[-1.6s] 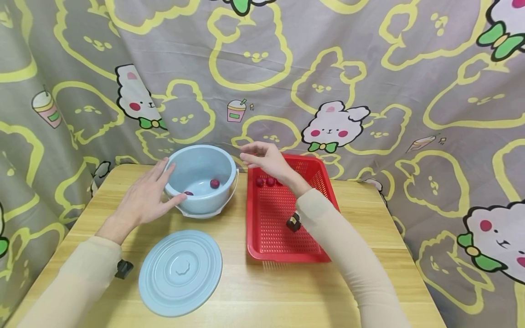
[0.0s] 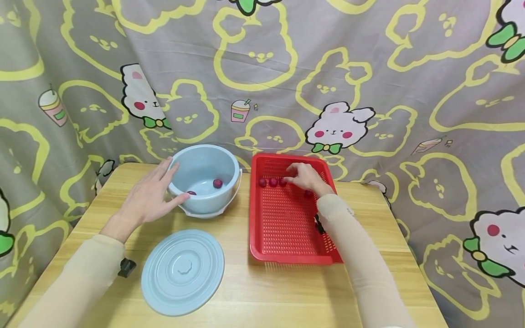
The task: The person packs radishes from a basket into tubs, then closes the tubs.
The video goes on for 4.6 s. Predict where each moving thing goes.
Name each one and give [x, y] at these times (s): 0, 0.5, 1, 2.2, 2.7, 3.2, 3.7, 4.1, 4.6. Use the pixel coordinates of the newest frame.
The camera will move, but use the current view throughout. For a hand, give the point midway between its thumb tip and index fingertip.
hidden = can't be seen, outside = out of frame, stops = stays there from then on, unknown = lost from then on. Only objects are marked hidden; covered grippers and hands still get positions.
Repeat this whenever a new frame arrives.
small red radish: [283, 182] [283, 182] [282, 181] [284, 181] [281, 179] [275, 175] [272, 173] [267, 171] [252, 170]
right hand: [287, 176] [287, 180] [285, 183] [285, 182] [281, 180] [275, 177] [272, 176] [266, 174] [252, 173]

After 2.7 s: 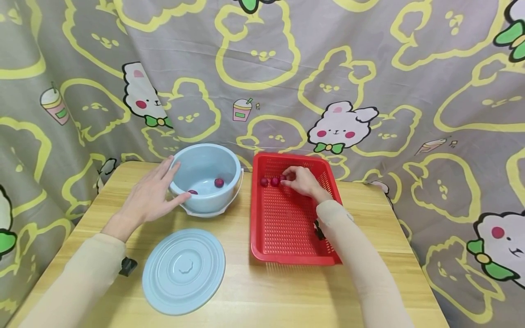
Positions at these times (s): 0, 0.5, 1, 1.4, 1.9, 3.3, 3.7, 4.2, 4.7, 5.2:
small red radish: [283, 179] [276, 175] [274, 173] [269, 171] [253, 170] [213, 177] hidden hidden hidden hidden
right hand: [283, 180] [277, 177] [274, 176] [268, 174] [253, 172] [212, 179] [216, 176] [235, 170] [262, 167] [279, 167]

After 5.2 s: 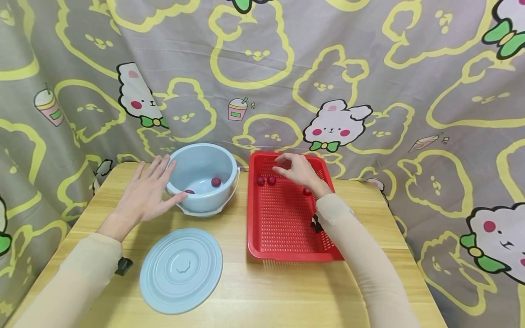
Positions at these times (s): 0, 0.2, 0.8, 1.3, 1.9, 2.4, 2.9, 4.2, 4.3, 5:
small red radish: [272, 180] [272, 180] [272, 180] [272, 180] [272, 180] [271, 180] [272, 179] [272, 180] [272, 179] [268, 170]
right hand: [275, 166] [276, 167] [277, 173] [276, 178] [272, 181] [270, 181] [271, 181] [272, 182] [272, 181] [268, 172]

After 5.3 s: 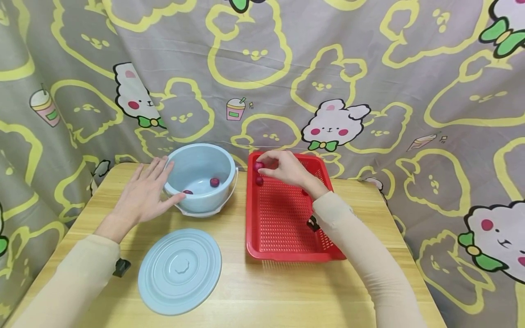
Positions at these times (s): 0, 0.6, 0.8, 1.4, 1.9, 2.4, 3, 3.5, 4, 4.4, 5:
small red radish: [258, 167] [234, 163] [226, 161] [206, 171] [204, 182] hidden hidden hidden hidden hidden hidden
right hand: [258, 169] [233, 164] [225, 163] [204, 172] [203, 179] [206, 175] [233, 168] [262, 170] [287, 171] [296, 170] [299, 167]

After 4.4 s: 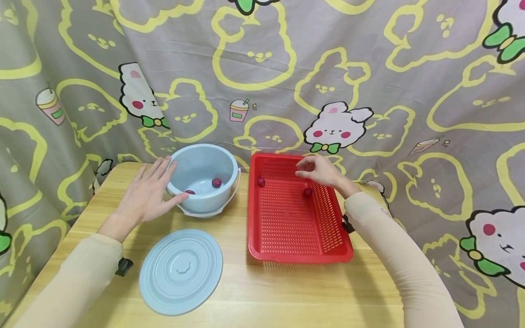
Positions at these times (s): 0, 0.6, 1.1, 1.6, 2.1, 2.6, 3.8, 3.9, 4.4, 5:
small red radish: [308, 192] [308, 192] [308, 192] [308, 192] hidden hidden [299, 185] [298, 184] [294, 181] [284, 176]
right hand: [298, 171] [301, 169] [301, 177] [300, 185] [303, 190] [305, 191] [298, 187] [298, 186] [292, 181] [283, 173]

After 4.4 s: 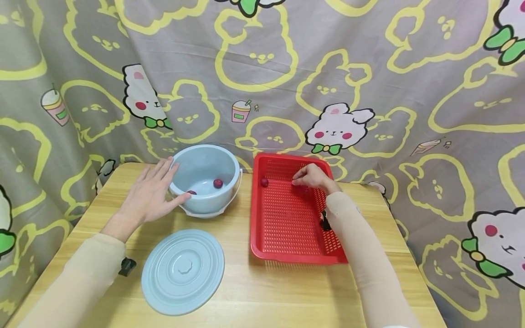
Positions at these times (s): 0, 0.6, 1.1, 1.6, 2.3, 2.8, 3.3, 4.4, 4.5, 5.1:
small red radish: [295, 181] [286, 177] [273, 169] [257, 164] [225, 161] [209, 170] hidden hidden hidden hidden
right hand: [294, 182] [285, 174] [273, 166] [257, 160] [224, 157] [208, 166] [209, 165] [243, 159] [248, 159] [267, 165]

